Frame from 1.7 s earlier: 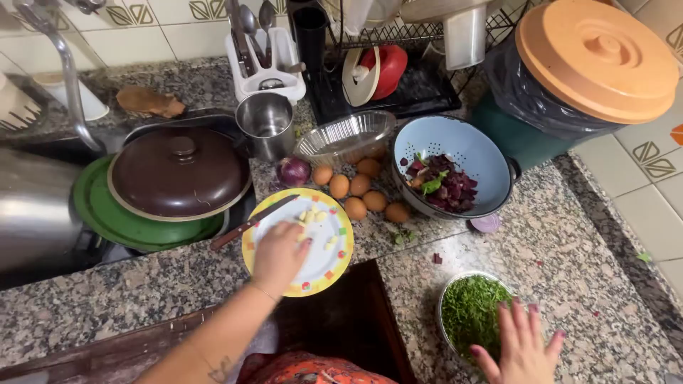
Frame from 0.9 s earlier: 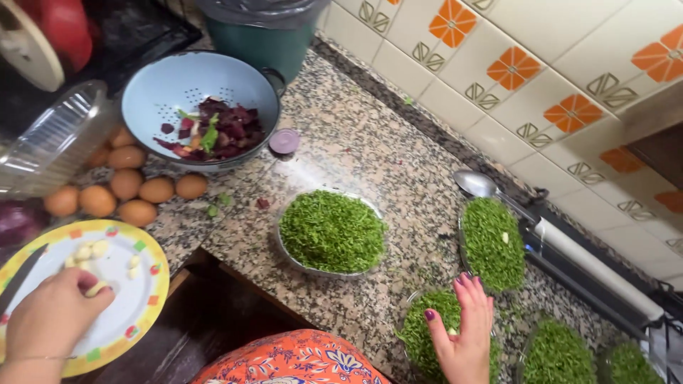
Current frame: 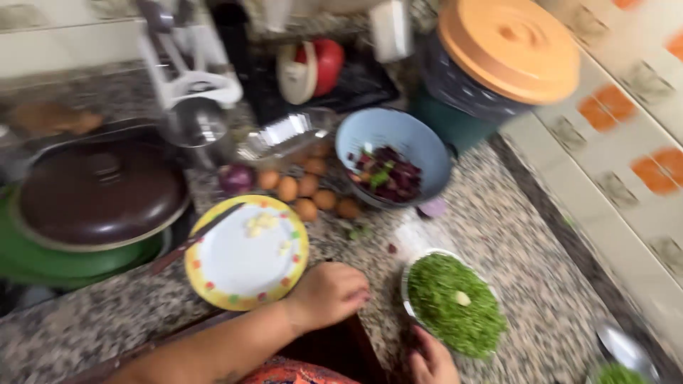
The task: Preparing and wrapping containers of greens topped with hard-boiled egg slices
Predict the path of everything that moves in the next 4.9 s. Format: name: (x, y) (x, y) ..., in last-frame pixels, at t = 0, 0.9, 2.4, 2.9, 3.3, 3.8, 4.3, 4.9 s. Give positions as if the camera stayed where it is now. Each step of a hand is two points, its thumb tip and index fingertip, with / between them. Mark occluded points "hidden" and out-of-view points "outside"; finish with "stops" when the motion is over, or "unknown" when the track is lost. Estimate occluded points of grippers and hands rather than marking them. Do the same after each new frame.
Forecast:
wooden-handled knife: (196, 238) (202, 222) hidden hidden hidden (200, 199) stops
hard-boiled egg: (348, 208) hidden hidden hidden (360, 273) (380, 175) (378, 140) (385, 138)
left hand: (365, 294)/(362, 294) (191, 250)/(193, 235) (289, 237)/(295, 226) unknown
right hand: (413, 352)/(416, 328) (331, 216)/(337, 203) (365, 254)/(378, 237) (360, 281)/(376, 257) (358, 289)/(373, 263) (384, 181)/(388, 162) (396, 137)/(387, 125) (405, 132)/(397, 124)

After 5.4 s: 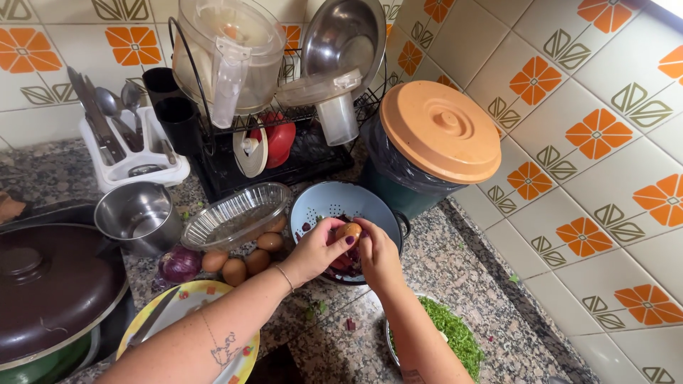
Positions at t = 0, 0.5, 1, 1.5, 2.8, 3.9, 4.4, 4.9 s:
left hand: (357, 237)/(349, 229) (348, 230)/(353, 232) (353, 234)/(350, 227) (352, 251)/(343, 232) (353, 236)/(346, 226) (337, 218)/(336, 215) (340, 217)/(341, 219) (360, 221)/(348, 224)
right hand: (366, 233)/(356, 217) (371, 238)/(362, 222) (368, 221)/(355, 213) (359, 231)/(351, 228) (354, 236)/(348, 226) (371, 233)/(365, 225) (346, 224)/(357, 205) (366, 225)/(363, 211)

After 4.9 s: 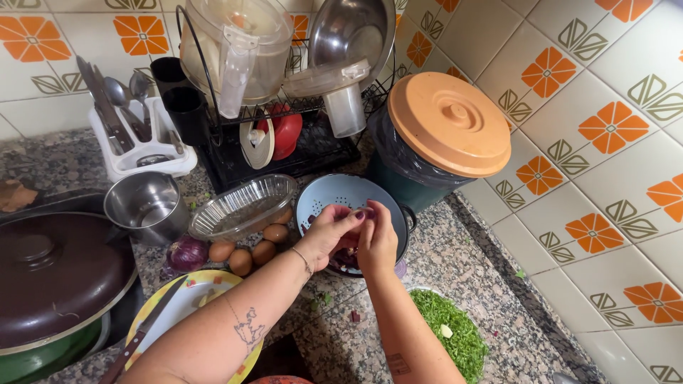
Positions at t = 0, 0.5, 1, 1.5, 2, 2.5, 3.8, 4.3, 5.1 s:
wooden-handled knife: (144, 327) (144, 327) (144, 327) (144, 327) (144, 327) (144, 327) (125, 371) (143, 363) (132, 370)
hard-boiled egg: (360, 218) (356, 216) (356, 220) (355, 222) (348, 219) (341, 225) (196, 345) (195, 348) (179, 350)
left hand: (367, 212)/(355, 215) (357, 208)/(348, 208) (358, 211)/(359, 211) (363, 223)/(357, 220) (345, 221)/(349, 206) (334, 223)/(340, 216) outside/(149, 364) (125, 379)/(159, 359) outside/(133, 370)
right hand: (372, 216)/(370, 202) (373, 218)/(368, 209) (366, 215)/(366, 203) (370, 216)/(364, 209) (375, 221)/(370, 211) (338, 242)/(350, 213) (196, 361)/(186, 334) (198, 362)/(189, 334) (193, 377)/(171, 329)

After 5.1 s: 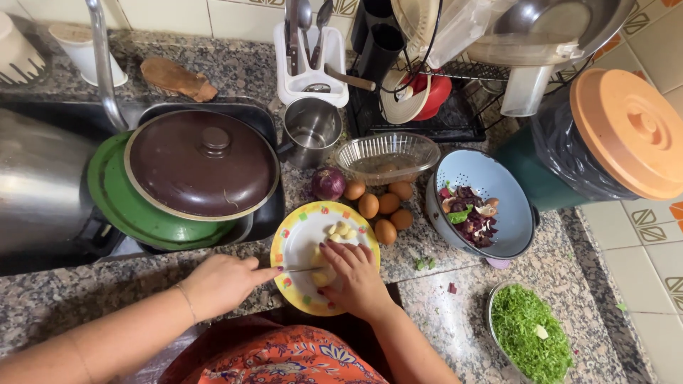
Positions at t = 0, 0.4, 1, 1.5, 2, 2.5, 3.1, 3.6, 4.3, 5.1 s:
wooden-handled knife: (290, 270) (268, 237) (329, 231) (329, 231) (329, 231) hidden hidden hidden hidden (315, 234)
boiled egg half: hidden (322, 282) (418, 295) (553, 359) (546, 356) stops
boiled egg half: hidden (321, 253) (330, 252) (307, 254) (298, 255) (360, 296) outside outside outside hidden
left hand: (249, 283)/(281, 270) (247, 258)/(261, 237) (322, 279)/(324, 239) (310, 268)/(306, 236) (300, 268)/(295, 240) (366, 331)/(373, 303) outside outside outside (304, 267)/(306, 252)
right hand: (325, 292)/(322, 247) (323, 300)/(324, 269) (423, 310)/(439, 296) (550, 371)/(572, 345) (551, 371)/(565, 346) outside outside outside outside (421, 283)/(415, 268)

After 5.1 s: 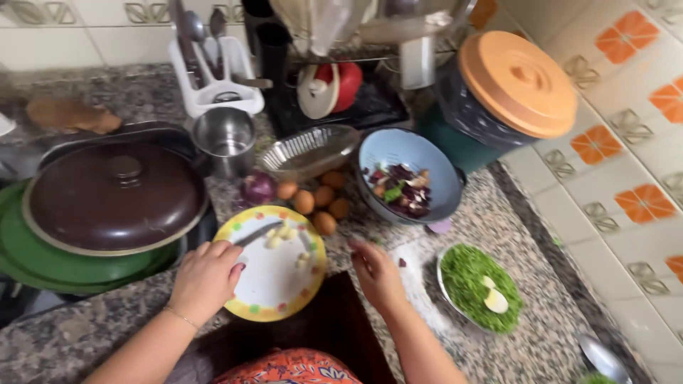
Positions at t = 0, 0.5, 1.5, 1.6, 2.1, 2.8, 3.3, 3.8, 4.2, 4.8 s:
hard-boiled egg: (324, 223) (346, 238) (345, 234) (348, 237) (355, 239) (421, 179) (429, 169) (428, 176) (418, 172) (416, 180)
left hand: (241, 270)/(242, 255) (225, 267)/(226, 249) (234, 269)/(230, 254) (236, 268)/(231, 253) (248, 262)/(242, 249) (416, 179)/(414, 173) (442, 168)/(434, 163) (437, 165)/(437, 161) (423, 158)/(422, 159) (432, 168)/(424, 172)
right hand: (359, 258)/(350, 245) (340, 246)/(347, 227) (343, 246)/(351, 226) (346, 249)/(356, 230) (350, 252)/(362, 230) (427, 187)/(432, 167) (450, 169)/(439, 154) (450, 173)/(442, 158) (440, 173)/(436, 165) (433, 167)/(427, 167)

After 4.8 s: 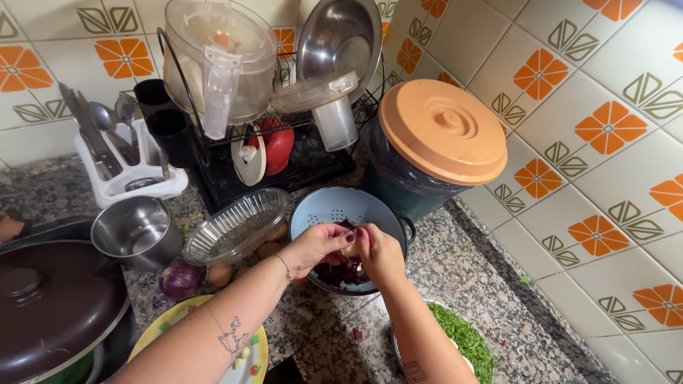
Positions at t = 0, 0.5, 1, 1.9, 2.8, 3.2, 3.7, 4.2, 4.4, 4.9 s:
wooden-handled knife: hidden hidden hidden hidden hidden hidden hidden (168, 341) (151, 339) outside
hard-boiled egg: (350, 244) (351, 231) (351, 225) (338, 233) (324, 241) (303, 255) (199, 344) (199, 363) (194, 368) (187, 369)
left hand: (356, 236)/(353, 237) (347, 231)/(349, 221) (348, 224)/(349, 215) (328, 224)/(335, 219) (314, 231)/(328, 227) (291, 243)/(308, 239) (191, 331)/(205, 318) (162, 362)/(155, 346) (136, 374)/(143, 356) outside
right hand: (361, 231)/(357, 230) (369, 233)/(368, 222) (355, 225)/(355, 210) (365, 226)/(361, 213) (346, 243)/(349, 240) (361, 245)/(357, 241) (288, 298)/(286, 282) outside/(191, 356) outside/(188, 357) outside/(179, 359)

